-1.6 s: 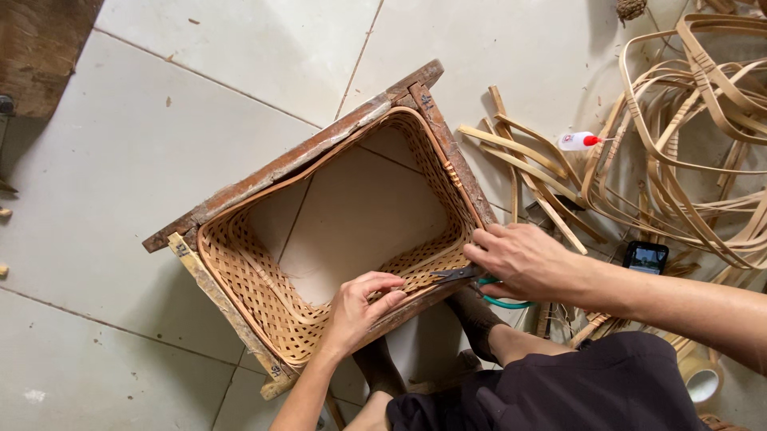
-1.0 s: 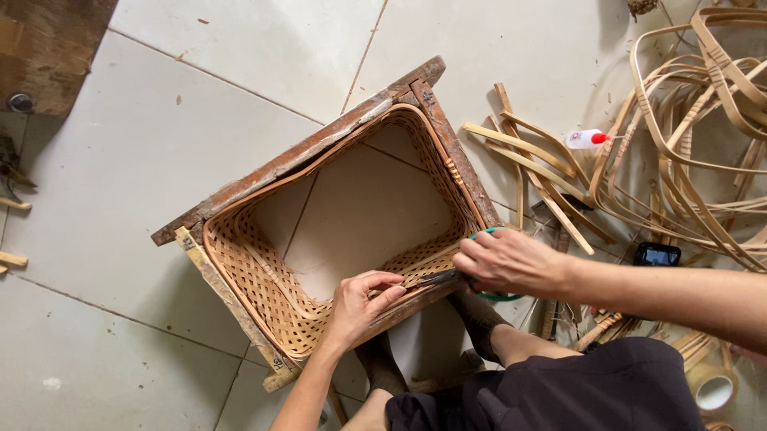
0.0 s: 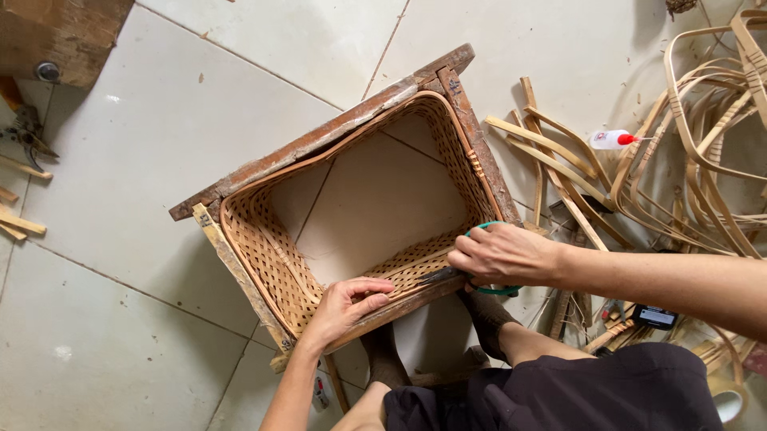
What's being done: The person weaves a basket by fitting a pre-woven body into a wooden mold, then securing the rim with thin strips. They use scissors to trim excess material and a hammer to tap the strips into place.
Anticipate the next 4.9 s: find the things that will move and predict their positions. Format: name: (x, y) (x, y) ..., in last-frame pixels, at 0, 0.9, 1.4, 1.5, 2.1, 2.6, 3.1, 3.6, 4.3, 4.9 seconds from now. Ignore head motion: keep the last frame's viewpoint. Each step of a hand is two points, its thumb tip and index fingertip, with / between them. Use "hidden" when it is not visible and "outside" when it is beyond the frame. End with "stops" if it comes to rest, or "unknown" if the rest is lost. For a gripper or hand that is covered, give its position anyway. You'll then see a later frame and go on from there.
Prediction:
green-handled scissors: (465, 271) (450, 271) (438, 274) (440, 273) (434, 277) (424, 280) (411, 286) (407, 288) (399, 293) (384, 298)
left hand: (386, 300)/(390, 290) (383, 292)/(387, 285) (385, 293)/(385, 281) (385, 296)/(384, 281) (349, 317)/(350, 301) (349, 317)/(350, 307) (344, 317)/(346, 303) (343, 313)/(347, 302) (341, 311)/(342, 306) (326, 297)/(331, 290)
right hand: (467, 287)/(464, 252) (454, 295)/(452, 254) (447, 299)/(441, 259) (448, 298)/(443, 259) (438, 302)/(433, 259) (428, 307)/(425, 263) (414, 310)/(409, 267) (407, 312)/(403, 269) (397, 319)/(397, 271) (384, 325)/(381, 279)

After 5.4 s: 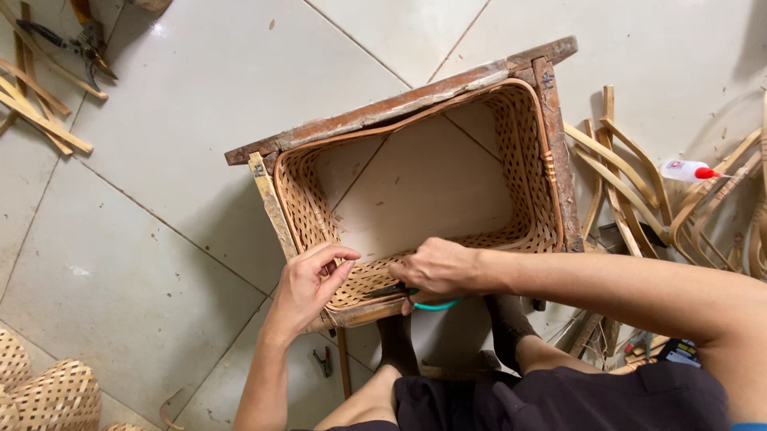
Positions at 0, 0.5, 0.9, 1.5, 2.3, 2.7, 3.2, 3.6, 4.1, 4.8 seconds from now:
green-handled scissors: (406, 290) (401, 289) (422, 266) (609, 161) (601, 167) stops
rectangular bamboo rim hoop: hidden hidden hidden hidden outside outside outside outside outside (642, 158)
left hand: (348, 266)/(352, 254) (321, 263)/(324, 255) (353, 326)/(338, 302) (346, 329)/(344, 287) (412, 299)/(413, 287) (407, 296)/(407, 287) (382, 300)/(387, 276) (380, 293)/(383, 271) (380, 291)/(386, 268) (457, 258)/(461, 219)
right hand: (405, 317)/(410, 271) (402, 315)/(403, 270) (416, 255)/(413, 242) (593, 163)/(620, 150) (439, 300)/(429, 287) (440, 297)/(434, 286) (702, 197)/(702, 192) outside outside (536, 293)/(520, 268)

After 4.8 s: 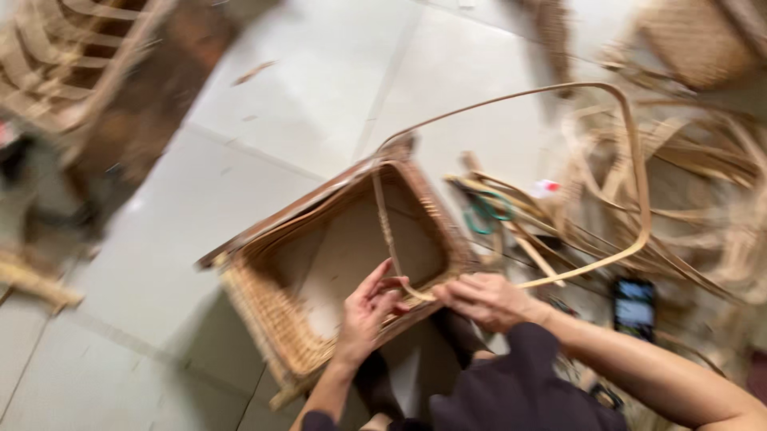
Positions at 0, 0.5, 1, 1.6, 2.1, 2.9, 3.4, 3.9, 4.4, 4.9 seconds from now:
rectangular bamboo rim hoop: (513, 192) (398, 216) (394, 233) (378, 240) (371, 247) (365, 253) (360, 250) (360, 245) (360, 234) (365, 228)
left hand: (392, 295)/(389, 265) (304, 328)/(299, 306) (327, 356)/(319, 338) (344, 374)/(320, 350) (340, 383)/(324, 361) (344, 384)/(324, 363) (343, 380)/(323, 362) (342, 377)/(321, 359) (344, 363)/(323, 345) (350, 355)/(326, 339)
right hand: (461, 306)/(438, 286) (407, 317)/(367, 308) (393, 330)/(358, 320) (365, 339)/(353, 336) (385, 269)/(369, 270) (423, 173)/(434, 178) (470, 239)/(438, 227) (476, 278)/(456, 267) (462, 280)/(447, 266) (470, 284)/(455, 265)

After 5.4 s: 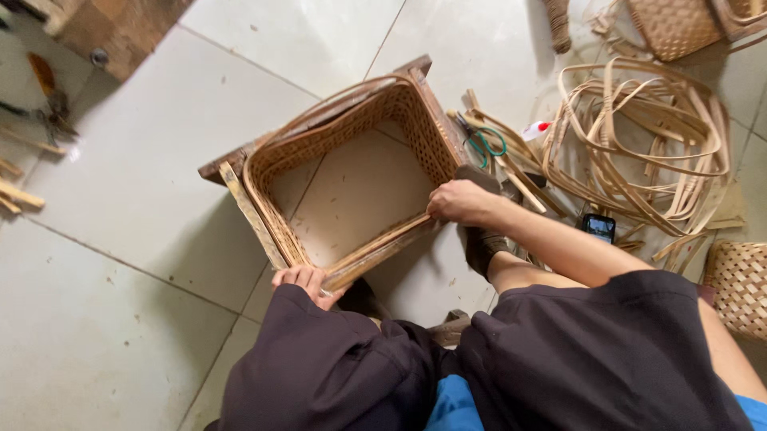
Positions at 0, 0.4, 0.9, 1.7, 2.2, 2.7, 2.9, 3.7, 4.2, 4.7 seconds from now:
rectangular bamboo rim hoop: (350, 175) (349, 177) (354, 185) stops
left hand: (344, 289)/(323, 271) (343, 293)/(318, 277) (346, 300)/(325, 288) (333, 155)/(329, 116) (340, 150)/(338, 133) (339, 149)/(341, 134) (339, 145)/(342, 132) stops
right hand: (436, 218)/(439, 218) (433, 221)/(437, 218) (373, 123)/(350, 105) (351, 145)/(336, 132) (426, 100)/(419, 94) (456, 124)/(478, 128) (444, 146)/(448, 129) (469, 224)/(471, 206) (459, 223)/(451, 203) (450, 146)/(451, 128)

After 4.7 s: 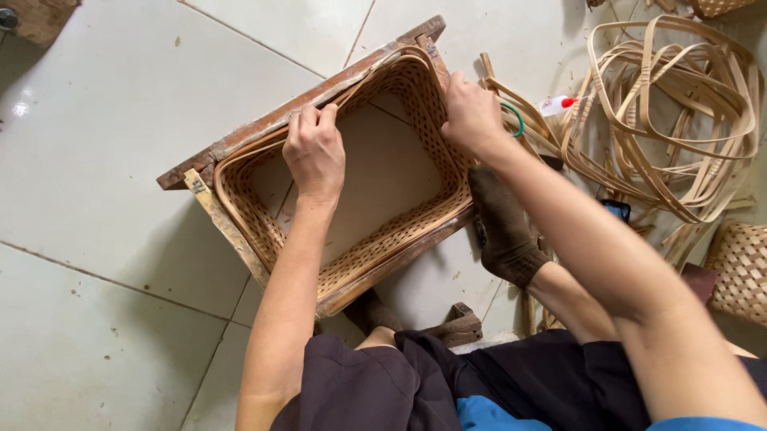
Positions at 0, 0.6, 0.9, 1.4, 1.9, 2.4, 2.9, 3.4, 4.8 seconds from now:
left hand: (324, 118)/(329, 107) (335, 127)/(331, 124) (348, 160)/(343, 151) (345, 157)/(342, 152) (343, 146)/(340, 145) (332, 132)/(333, 120) (225, 195)/(204, 195) (234, 192)/(216, 198) (345, 141)/(332, 121)
right hand: (458, 120)/(460, 98) (447, 109)/(446, 98) (438, 104)/(441, 97) (453, 117)/(447, 104) (414, 76)/(435, 65) (393, 76)/(398, 45) (335, 149)/(333, 145) (331, 144)/(342, 146) (481, 210)/(462, 193)

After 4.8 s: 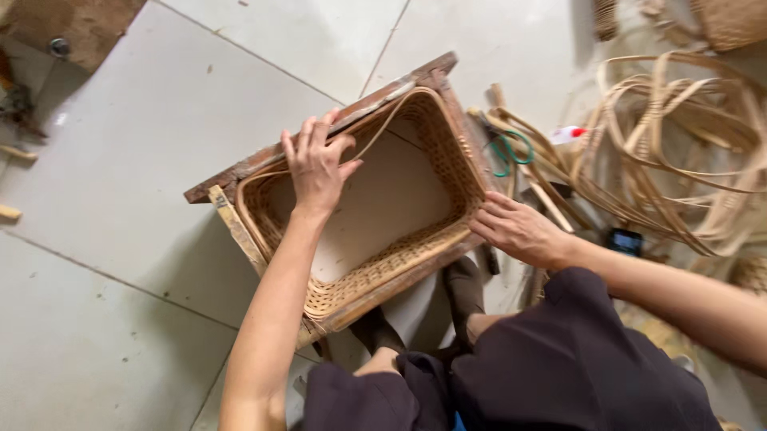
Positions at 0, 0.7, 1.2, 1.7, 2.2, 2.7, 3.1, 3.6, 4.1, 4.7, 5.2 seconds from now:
rectangular bamboo rim hoop: (362, 204) (369, 208) (368, 209) (368, 207) (370, 209) (371, 208) (369, 207) (363, 209) (360, 214) (350, 218) (351, 214)
left hand: (360, 166)/(349, 147) (374, 156)/(337, 121) (372, 151)/(336, 122) (374, 145)/(337, 121) (294, 317)/(293, 316) (293, 314)/(295, 314) (331, 329)/(323, 317) (372, 148)/(331, 114) (369, 145)/(329, 127) (395, 227)/(381, 202) (411, 266)/(404, 260)
right hand: (490, 237)/(471, 219) (372, 299)/(374, 287) (366, 287)/(369, 275) (367, 287)/(367, 275) (373, 288)/(368, 278) (374, 284)/(370, 274) (373, 283)/(369, 277) (368, 290)/(375, 278) (366, 292)/(370, 278) (471, 228)/(471, 224) (476, 229)/(486, 222)

